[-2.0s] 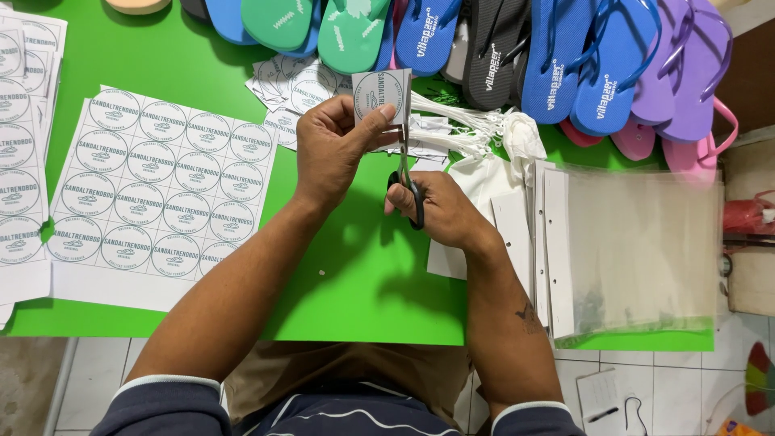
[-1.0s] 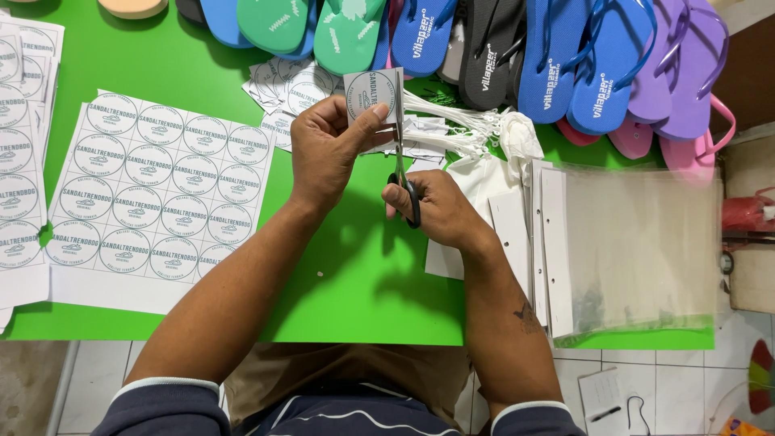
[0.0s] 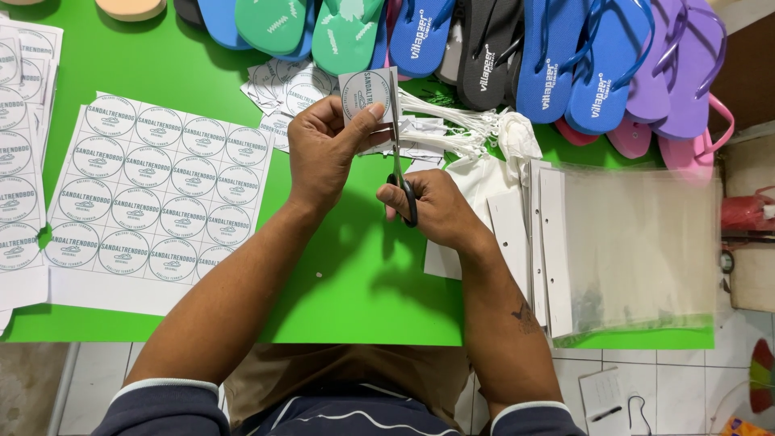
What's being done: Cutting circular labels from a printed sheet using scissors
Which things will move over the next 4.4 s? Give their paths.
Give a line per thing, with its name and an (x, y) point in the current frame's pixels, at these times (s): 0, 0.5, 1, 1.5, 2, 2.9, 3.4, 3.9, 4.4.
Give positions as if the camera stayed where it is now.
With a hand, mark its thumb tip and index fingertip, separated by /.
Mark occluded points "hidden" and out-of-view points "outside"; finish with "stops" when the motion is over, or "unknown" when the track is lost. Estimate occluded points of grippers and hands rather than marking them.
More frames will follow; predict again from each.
black-handled scissors: (396, 157) (393, 158) (388, 161) (387, 160) (388, 159) (388, 159) (388, 159) (400, 148) (512, 135)
square paper label with circular logo: (366, 96) (361, 100) (353, 105) (353, 106) (352, 105) (355, 107) (355, 107) (354, 107) (394, 142)
left hand: (383, 105)/(374, 116) (368, 93)/(366, 101) (361, 92)/(357, 106) (361, 92)/(358, 105) (361, 92)/(358, 104) (364, 95)/(360, 105) (365, 95)/(361, 105) (367, 95)/(362, 105) (411, 131)/(400, 140)
right hand: (376, 183)/(386, 216) (374, 187)/(387, 219) (369, 192)/(385, 223) (369, 191)/(386, 222) (367, 191)/(386, 223) (369, 191)/(386, 221) (368, 191)/(385, 221) (377, 176)/(389, 211) (425, 141)/(454, 125)

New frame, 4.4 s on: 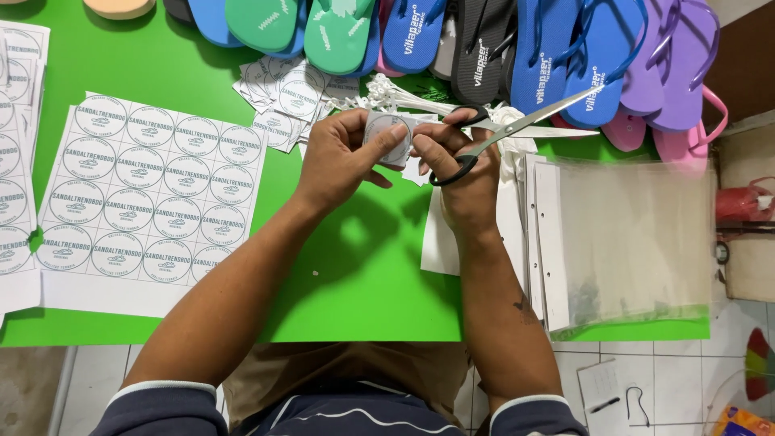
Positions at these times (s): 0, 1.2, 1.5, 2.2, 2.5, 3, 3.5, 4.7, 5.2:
black-handled scissors: (506, 130) (501, 129) (460, 119) (397, 157) (412, 143) (503, 129) (473, 121) (394, 158) (394, 159)
square paper label with circular logo: (387, 138) (397, 121) (380, 102) (366, 93) (376, 98) (401, 132) (392, 114) (364, 94) (364, 94)
left hand: (405, 127)/(393, 136) (402, 127)/(395, 135) (389, 109)/(381, 122) (374, 97)/(366, 114) (379, 105)/(368, 116) (405, 140)/(397, 136) (404, 127)/(395, 133) (383, 107)/(373, 118) (384, 108)/(372, 118)
right hand: (419, 136)/(448, 120) (419, 137)/(449, 126) (422, 142)/(401, 151) (380, 182)/(388, 217) (394, 166)/(381, 192) (425, 136)/(432, 134) (416, 136)/(408, 155) (376, 186)/(389, 217) (376, 186)/(391, 221)

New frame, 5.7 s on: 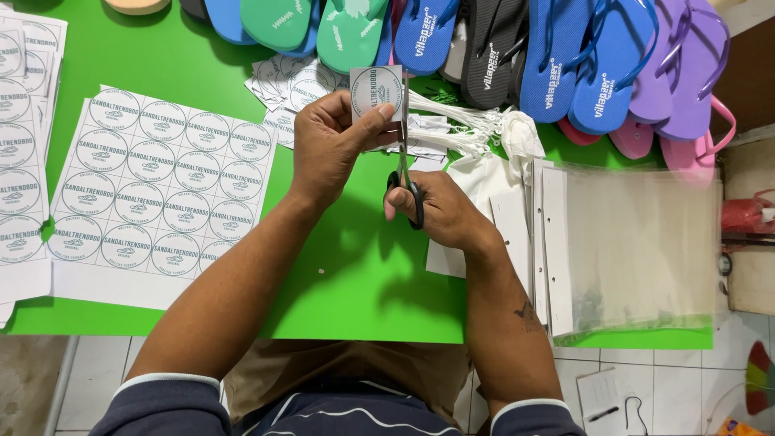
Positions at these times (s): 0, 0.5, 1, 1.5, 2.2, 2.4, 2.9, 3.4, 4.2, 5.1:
black-handled scissors: (403, 157) (403, 156) (403, 156) (402, 155) (401, 154) (401, 154) (396, 155) (391, 156) (392, 157) (506, 133)
square paper label with circular logo: (375, 93) (375, 93) (373, 92) (371, 91) (370, 92) (371, 91) (363, 96) (355, 101) (359, 104) (382, 129)
left hand: (394, 108)/(381, 117) (390, 109)/(378, 117) (389, 105)/(379, 116) (389, 105)/(379, 113) (389, 104)/(380, 112) (389, 104)/(379, 111) (372, 92)/(377, 89) (366, 92)/(366, 98) (369, 94)/(363, 114) (406, 116)/(394, 125)
right hand: (384, 185)/(392, 220) (383, 185)/(399, 221) (382, 185)/(401, 221) (381, 184)/(397, 222) (382, 185)/(391, 221) (381, 186)/(392, 220) (378, 196)/(392, 221) (375, 199)/(391, 223) (374, 197)/(390, 223) (428, 139)/(445, 132)

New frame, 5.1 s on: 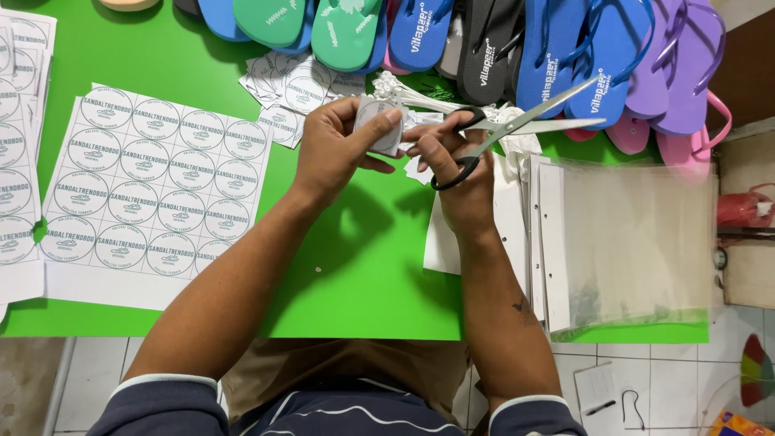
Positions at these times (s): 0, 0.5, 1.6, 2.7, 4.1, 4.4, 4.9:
black-handled scissors: (503, 130) (486, 122) (511, 133) (531, 129) (454, 109) (459, 106) (405, 119)
square paper label with circular logo: (378, 126) (386, 142) (418, 124) (442, 115) (296, 83) (309, 87) (309, 87)
left hand: (401, 112)/(390, 122) (411, 141)/(399, 108) (407, 133)/(399, 130) (389, 108)/(382, 110) (292, 72)/(268, 63) (333, 69)/(304, 66) (412, 143)/(398, 138)
right hand: (424, 136)/(442, 128) (414, 145)/(446, 133) (434, 127)/(471, 127) (454, 119)/(491, 125) (423, 135)/(455, 130) (421, 134)/(453, 127) (402, 149)/(426, 134)

